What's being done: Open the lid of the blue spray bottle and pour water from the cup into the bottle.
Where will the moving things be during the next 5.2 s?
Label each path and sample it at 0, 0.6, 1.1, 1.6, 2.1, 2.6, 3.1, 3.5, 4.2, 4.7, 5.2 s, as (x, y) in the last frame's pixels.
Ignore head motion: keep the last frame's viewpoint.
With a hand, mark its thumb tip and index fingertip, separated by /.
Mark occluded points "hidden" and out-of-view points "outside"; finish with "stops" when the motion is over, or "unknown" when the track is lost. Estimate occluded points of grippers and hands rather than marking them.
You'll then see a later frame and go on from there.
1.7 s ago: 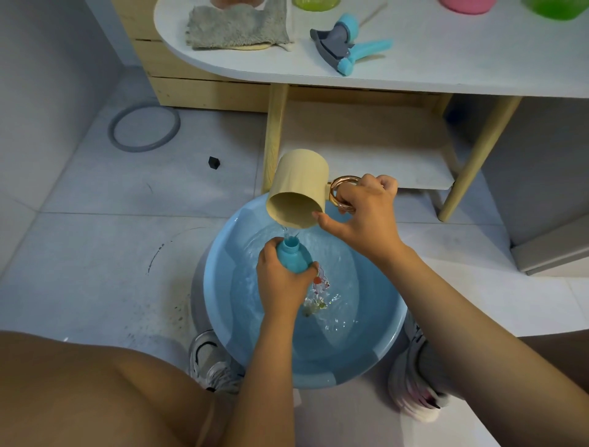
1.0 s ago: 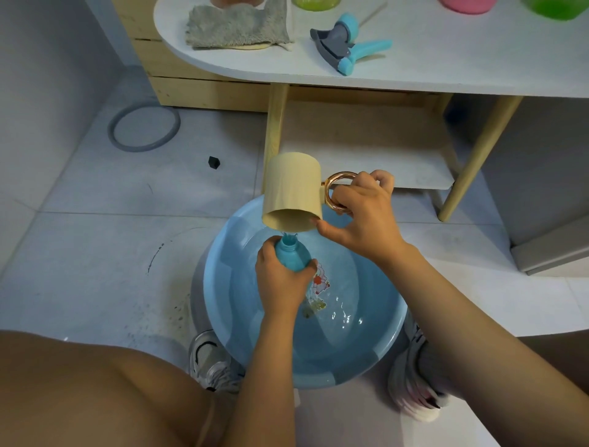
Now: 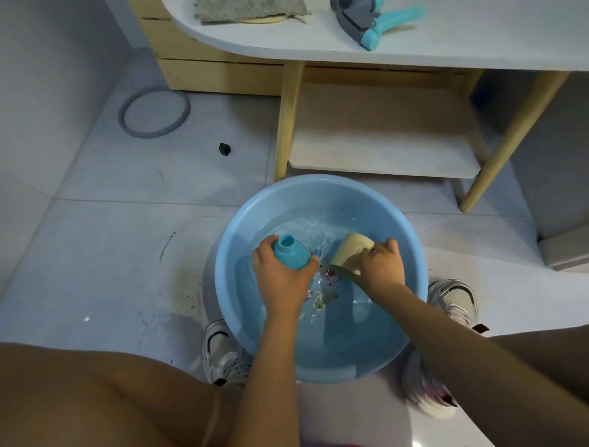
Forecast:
beige cup with gold ring handle: (352, 255) (341, 230) (318, 199) (312, 195) (310, 189) (307, 185) (305, 180) (302, 181) (303, 177) (349, 188) outside
blue spray bottle body: (292, 253) (296, 255) (305, 251) (306, 251) (306, 250) (304, 250) (304, 249) (304, 247) (303, 245) (305, 241) (443, 15)
left hand: (317, 256)/(281, 236) (319, 262)/(288, 241) (329, 257)/(297, 236) (332, 254)/(297, 232) (330, 255)/(297, 234) (330, 254)/(296, 233) (330, 253)/(296, 232) (330, 250)/(295, 230) (328, 247)/(294, 227) (326, 238)/(301, 206) (486, 29)/outside
right hand: (352, 270)/(366, 275) (352, 229)/(375, 238) (332, 207)/(371, 215) (326, 208)/(359, 213) (326, 205)/(358, 206) (324, 204)/(359, 204) (324, 201)/(360, 200) (324, 202)/(356, 198) (326, 204)/(357, 202) (365, 168)/(411, 193) outside

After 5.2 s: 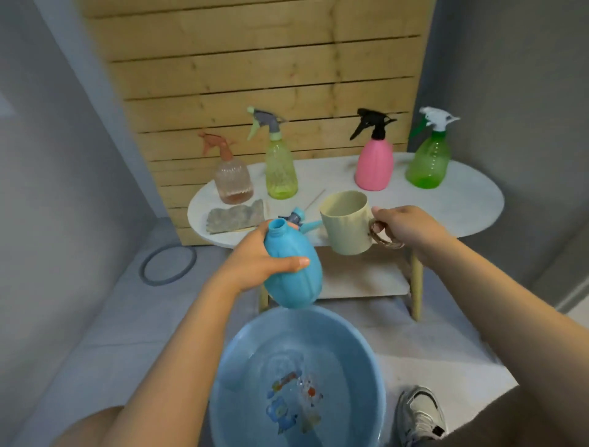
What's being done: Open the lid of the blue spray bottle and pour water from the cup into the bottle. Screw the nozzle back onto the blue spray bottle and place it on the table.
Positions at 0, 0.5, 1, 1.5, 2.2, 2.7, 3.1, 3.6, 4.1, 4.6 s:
beige cup with gold ring handle: (347, 222) (389, 187) (386, 187) (388, 180) stops
blue spray bottle body: (293, 265) (346, 183) (356, 191) (352, 195) stops
grey and blue spray nozzle: (296, 220) (296, 220) (296, 220) (304, 217) (296, 157) (295, 104) (291, 108) (286, 111) (351, 129) (361, 144)
left hand: (306, 269)/(297, 235) (361, 178)/(345, 158) (373, 184)/(357, 167) (313, 223)/(301, 196) (294, 160)/(293, 156) (291, 107)/(294, 109) (288, 109)/(287, 112) (280, 109)/(278, 113) (340, 126)/(340, 124) (362, 160)/(346, 124)
right hand: (370, 210)/(375, 232) (412, 183)/(401, 203) (400, 196)/(405, 209) (378, 199)/(379, 190) (351, 199)/(367, 178) (349, 198)/(366, 177) (352, 198)/(367, 177) (351, 199)/(367, 177) (347, 199)/(363, 180) (339, 190)/(364, 175)

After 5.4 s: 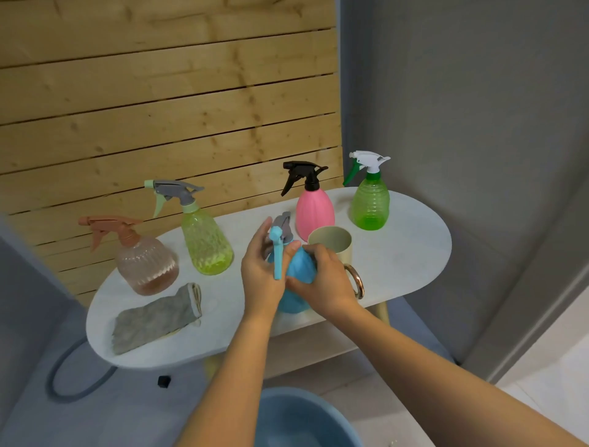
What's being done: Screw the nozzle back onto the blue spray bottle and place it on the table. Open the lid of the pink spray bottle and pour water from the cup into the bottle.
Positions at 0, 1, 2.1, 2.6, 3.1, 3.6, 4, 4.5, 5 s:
blue spray bottle body: (296, 278) (293, 277) (285, 281) (284, 278) (270, 248) (263, 230) stops
grey and blue spray nozzle: (280, 236) (282, 221) (281, 236) (280, 234) (257, 207) (248, 190) stops
pink spray bottle body: (315, 213) (315, 213) (315, 213) (315, 213) (315, 213) (315, 213) (315, 213) (318, 208) (319, 172)
black spray nozzle: (304, 173) (304, 173) (304, 173) (304, 173) (304, 173) (304, 173) (304, 173) (304, 173) (299, 117)
left hand: (297, 241)/(284, 230) (301, 243)/(280, 234) (287, 252)/(289, 241) (283, 255)/(283, 241) (254, 288)/(255, 255) (265, 250)/(255, 228) (290, 211)/(285, 202) (329, 197)/(306, 189) (331, 168)/(309, 133)
right hand: (282, 276)/(302, 247) (279, 278)/(299, 246) (278, 278)/(295, 245) (277, 278)/(296, 245) (274, 249)/(295, 236) (269, 240)/(275, 229) (321, 214)/(312, 206) (349, 216)/(343, 204) (312, 198)/(344, 161)

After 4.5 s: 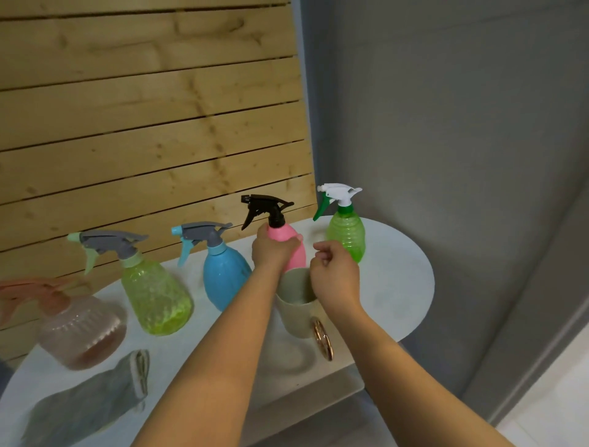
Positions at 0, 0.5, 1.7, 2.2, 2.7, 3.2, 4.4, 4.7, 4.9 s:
pink spray bottle body: (287, 247) (279, 218) outside outside outside outside outside outside outside
black spray nozzle: (267, 207) (255, 153) outside outside outside outside (166, 390) stops
left hand: (299, 234)/(274, 225) (294, 211)/(266, 171) outside outside outside outside outside/(205, 419) outside/(194, 416) outside/(189, 413)
right hand: (321, 259)/(314, 244) (273, 247)/(311, 200) outside/(204, 438) outside outside/(194, 433) outside/(241, 398) outside/(222, 407) (298, 324)/(321, 316) (302, 298)/(329, 315)

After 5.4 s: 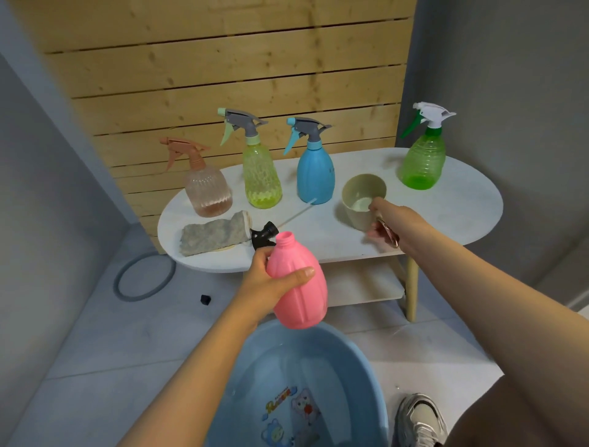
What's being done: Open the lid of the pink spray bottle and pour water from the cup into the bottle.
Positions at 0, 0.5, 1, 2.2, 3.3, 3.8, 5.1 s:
beige cup with gold ring handle: (364, 201) (314, 346) (303, 372) (294, 370) (283, 358) (281, 352) (277, 349)
pink spray bottle body: (297, 281) (263, 386) (268, 428) (276, 408) (280, 396) stops
left hand: (315, 268)/(286, 248) (278, 354)/(253, 346) (285, 415)/(259, 408) (297, 406)/(264, 392) (302, 394)/(271, 380) stops
right hand: (371, 206)/(372, 218) (319, 326)/(343, 346) (319, 381)/(316, 386) (309, 367)/(324, 377) (298, 358)/(321, 366) (294, 354)/(318, 362) (291, 355)/(314, 358)

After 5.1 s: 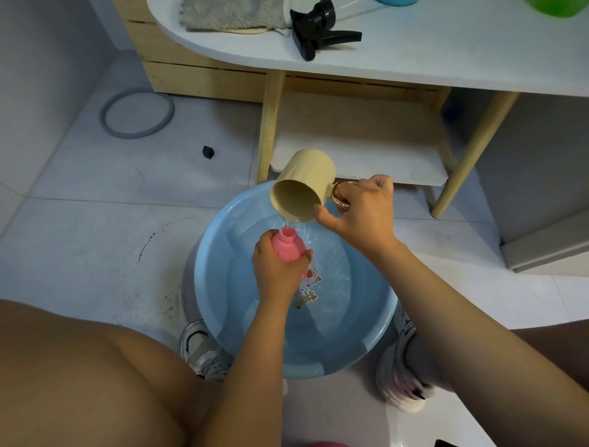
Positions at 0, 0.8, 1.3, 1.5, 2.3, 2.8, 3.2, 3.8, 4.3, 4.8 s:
beige cup with gold ring handle: (303, 185) (298, 183) (296, 182) (307, 179) (327, 216) (329, 237) (324, 254) (316, 231) (309, 201) (303, 195)
pink spray bottle body: (288, 246) (289, 244) (288, 243) (288, 242) (299, 239) (280, 255) (271, 258) (276, 260) (285, 255) (285, 254)
left hand: (313, 247)/(280, 229) (312, 244)/(280, 227) (313, 243)/(281, 226) (312, 240)/(281, 224) (327, 243)/(284, 209) (306, 260)/(268, 233) (296, 266)/(257, 239) (300, 273)/(264, 245) (309, 268)/(273, 237) (310, 267)/(272, 235)
right hand: (318, 198)/(345, 209) (315, 203)/(342, 207) (316, 205)/(341, 206) (319, 201)/(347, 212) (328, 230)/(326, 244) (334, 242)/(345, 260) (335, 268)/(343, 277) (332, 236)/(349, 248) (325, 207)/(350, 222) (316, 207)/(342, 220)

